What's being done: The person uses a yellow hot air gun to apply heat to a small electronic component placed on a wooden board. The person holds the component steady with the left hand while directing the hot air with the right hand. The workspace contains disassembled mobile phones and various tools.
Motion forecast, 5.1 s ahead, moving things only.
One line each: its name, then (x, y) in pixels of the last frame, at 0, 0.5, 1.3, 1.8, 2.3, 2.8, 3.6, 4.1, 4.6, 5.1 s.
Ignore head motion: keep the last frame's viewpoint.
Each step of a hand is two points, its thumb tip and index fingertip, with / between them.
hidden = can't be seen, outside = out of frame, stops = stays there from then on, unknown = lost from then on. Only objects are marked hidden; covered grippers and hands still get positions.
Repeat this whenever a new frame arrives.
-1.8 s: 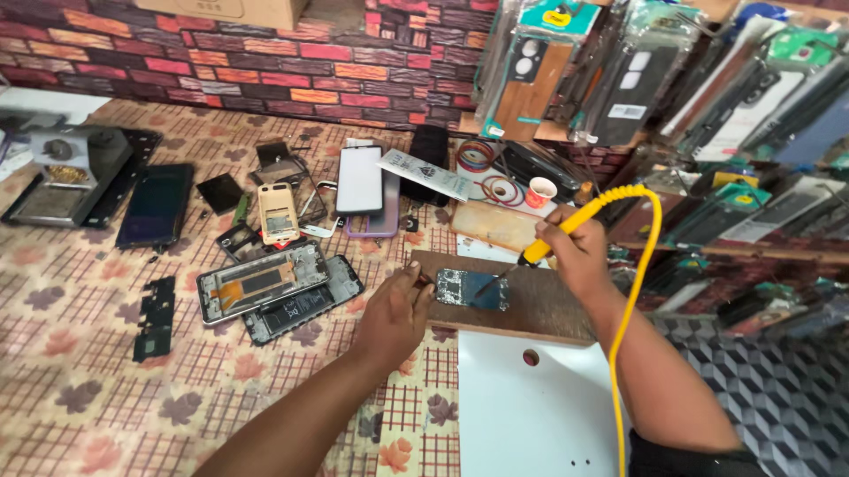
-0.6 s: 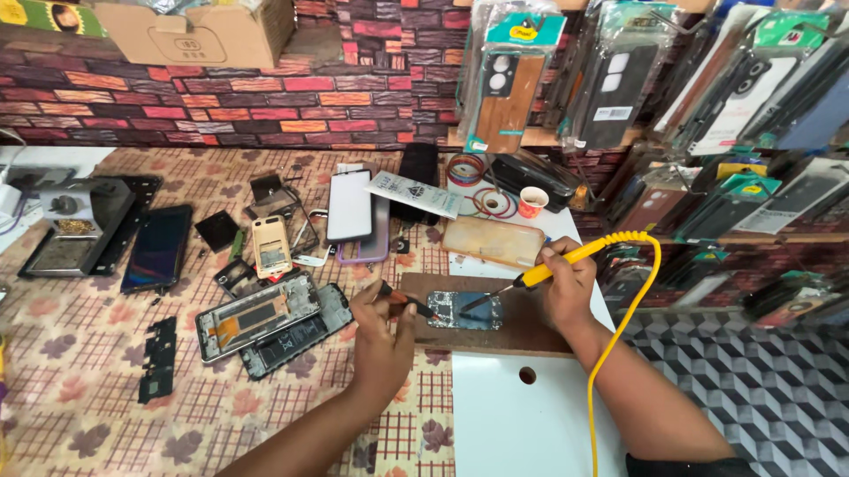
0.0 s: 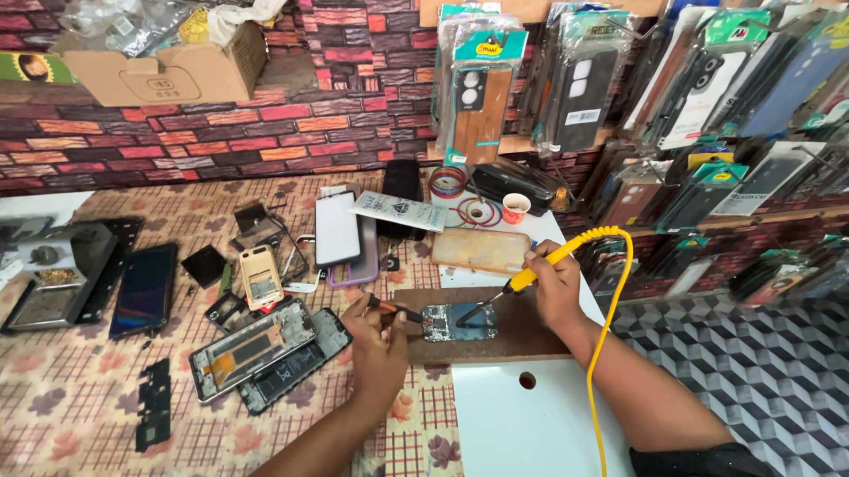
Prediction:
small orange and black hand tool: (394, 309) (396, 311) (409, 313) stops
small blue phone circuit board: (459, 322) (463, 305) stops
left hand: (402, 320)/(369, 298) (402, 326)/(376, 307) (415, 333)/(397, 310) (414, 332)/(402, 313) (416, 330)/(405, 313) (417, 327)/(410, 315) (414, 329)/(392, 310) (414, 328)/(399, 309) stops
right hand: (531, 257)/(531, 269) (544, 250)/(541, 256) (532, 255)/(527, 262) (522, 261)/(519, 269) (515, 265)/(512, 271) (516, 262)/(516, 272) (526, 262)/(527, 271) (517, 263)/(520, 274) stops

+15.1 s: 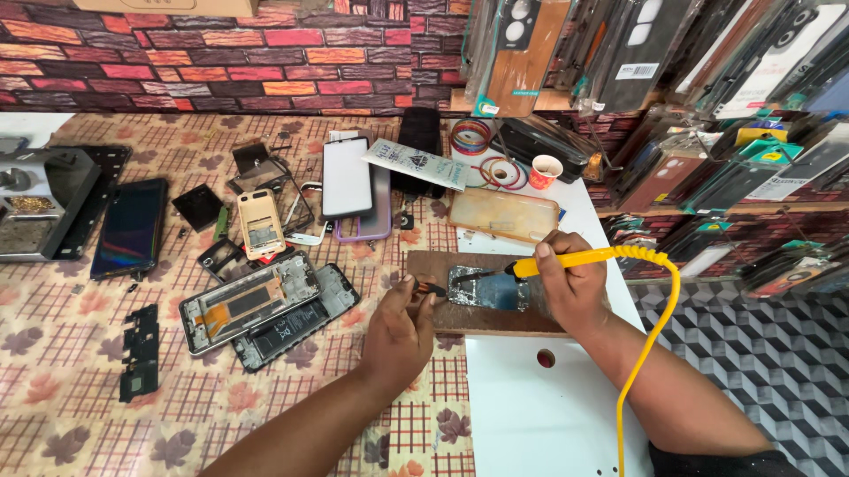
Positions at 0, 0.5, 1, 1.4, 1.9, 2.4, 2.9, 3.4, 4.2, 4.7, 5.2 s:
right hand: (541, 248)/(547, 262) (541, 248)/(545, 262) (546, 250)/(551, 263) (553, 252)/(554, 263) (550, 253)/(551, 263) (548, 254)/(549, 266) (548, 250)/(551, 263) (548, 252)/(550, 264) (544, 248)/(549, 260) (528, 249)/(541, 256) (541, 268)/(536, 263)

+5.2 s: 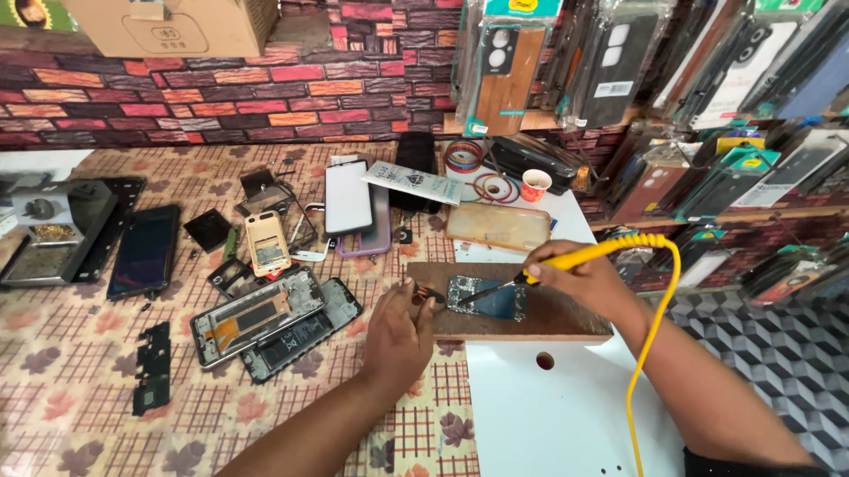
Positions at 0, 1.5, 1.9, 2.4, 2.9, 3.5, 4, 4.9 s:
yellow soldering iron: (541, 270) (539, 304) (537, 307) (536, 307) (539, 305) (539, 308) stops
right hand: (535, 274)/(531, 270) (531, 303)/(541, 303) (528, 307)/(536, 305) (528, 307)/(535, 306) (534, 305)/(542, 301) (534, 307)/(542, 308) stops

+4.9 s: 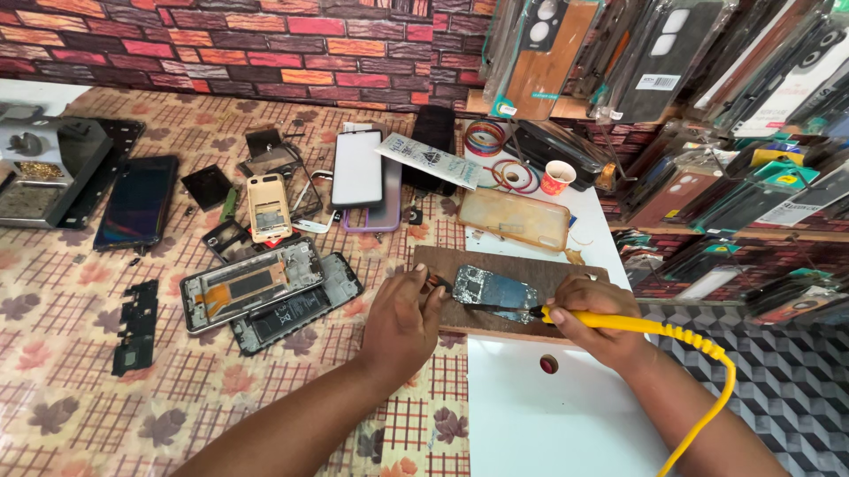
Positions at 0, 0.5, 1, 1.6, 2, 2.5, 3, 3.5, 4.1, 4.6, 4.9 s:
left hand: (439, 294)/(421, 271) (439, 292)/(419, 274) (440, 293)/(418, 273) (438, 292)/(419, 271) (440, 292)/(423, 271) (443, 300)/(433, 284) stops
right hand: (552, 311)/(562, 315) (551, 309)/(564, 312) (548, 312)/(559, 313) (565, 299)/(578, 309) (560, 304)/(573, 312) (556, 306)/(571, 314) (563, 302)/(577, 311) (555, 308)/(571, 316) (554, 310)/(570, 315) (567, 303)/(584, 314) (563, 302)/(578, 314)

